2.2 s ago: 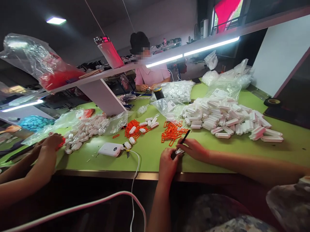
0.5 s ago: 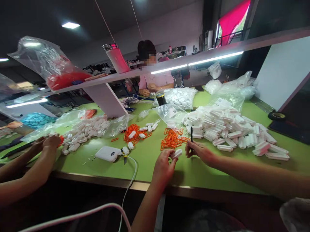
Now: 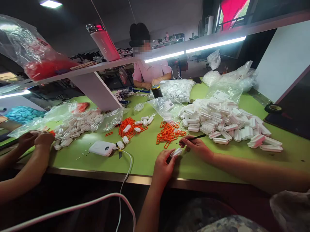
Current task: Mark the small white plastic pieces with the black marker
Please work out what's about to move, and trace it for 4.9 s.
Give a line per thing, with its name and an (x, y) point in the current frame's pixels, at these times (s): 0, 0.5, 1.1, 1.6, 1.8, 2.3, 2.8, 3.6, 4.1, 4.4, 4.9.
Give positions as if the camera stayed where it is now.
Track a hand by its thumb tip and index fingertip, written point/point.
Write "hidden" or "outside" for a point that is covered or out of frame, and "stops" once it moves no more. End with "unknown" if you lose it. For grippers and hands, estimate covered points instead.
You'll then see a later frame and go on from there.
black marker: (194, 139) (194, 151) (191, 139) (191, 139) (190, 140) (180, 143) (187, 139) (187, 140) (186, 140) (182, 146) (188, 139)
right hand: (182, 139)/(181, 143) (178, 152)/(178, 151) (181, 144)/(182, 148) (180, 145)/(182, 150) (180, 146)/(181, 150) (175, 149)/(177, 151) (178, 145)/(180, 149) (177, 147)/(178, 150) (177, 147)/(178, 150) (175, 150)/(177, 152) (178, 146)/(180, 150)

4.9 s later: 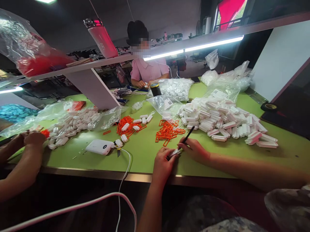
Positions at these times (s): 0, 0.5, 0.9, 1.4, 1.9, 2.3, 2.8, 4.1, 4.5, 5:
black marker: (187, 137) (185, 139) (186, 138) (186, 138) (186, 138) (186, 138) (180, 145) (184, 138) (178, 142) (183, 137)
right hand: (178, 143)/(179, 148) (177, 146)/(177, 149) (176, 145)/(177, 148) (176, 146)/(177, 148) (177, 145)/(177, 148) (176, 146)/(177, 149) (174, 149)/(175, 151) (174, 144)/(175, 147) (171, 147)/(174, 150) (173, 144)/(175, 147)

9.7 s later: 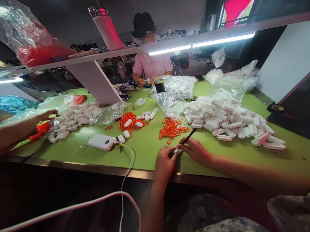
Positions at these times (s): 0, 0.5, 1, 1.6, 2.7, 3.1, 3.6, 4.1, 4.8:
black marker: (188, 137) (188, 137) (187, 139) (187, 137) (187, 139) (183, 143) (186, 139) (180, 147) (183, 142)
right hand: (178, 145)/(179, 148) (177, 144)/(179, 147) (177, 146)/(178, 149) (177, 144)/(178, 147) (176, 146)/(177, 149) (174, 148)/(176, 151) (176, 145)/(177, 148) (173, 150)/(175, 152) (174, 146)/(175, 149)

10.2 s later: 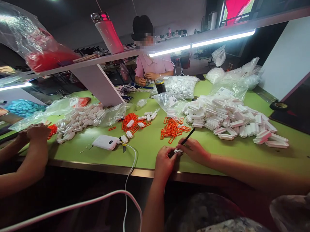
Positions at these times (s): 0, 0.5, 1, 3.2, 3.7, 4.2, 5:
black marker: (187, 137) (185, 137) (180, 147) hidden hidden (190, 131) (193, 132)
small white plastic piece: (154, 115) (154, 115) (154, 115) (192, 151) (189, 152) (185, 150) (179, 147)
left hand: (178, 153)/(178, 151) (178, 153)/(177, 151) (178, 153)/(177, 150) (186, 152)/(187, 148) (181, 149)/(184, 147) unknown
right hand: (176, 144)/(178, 148) (176, 144)/(177, 149) (180, 150)/(180, 146) unknown

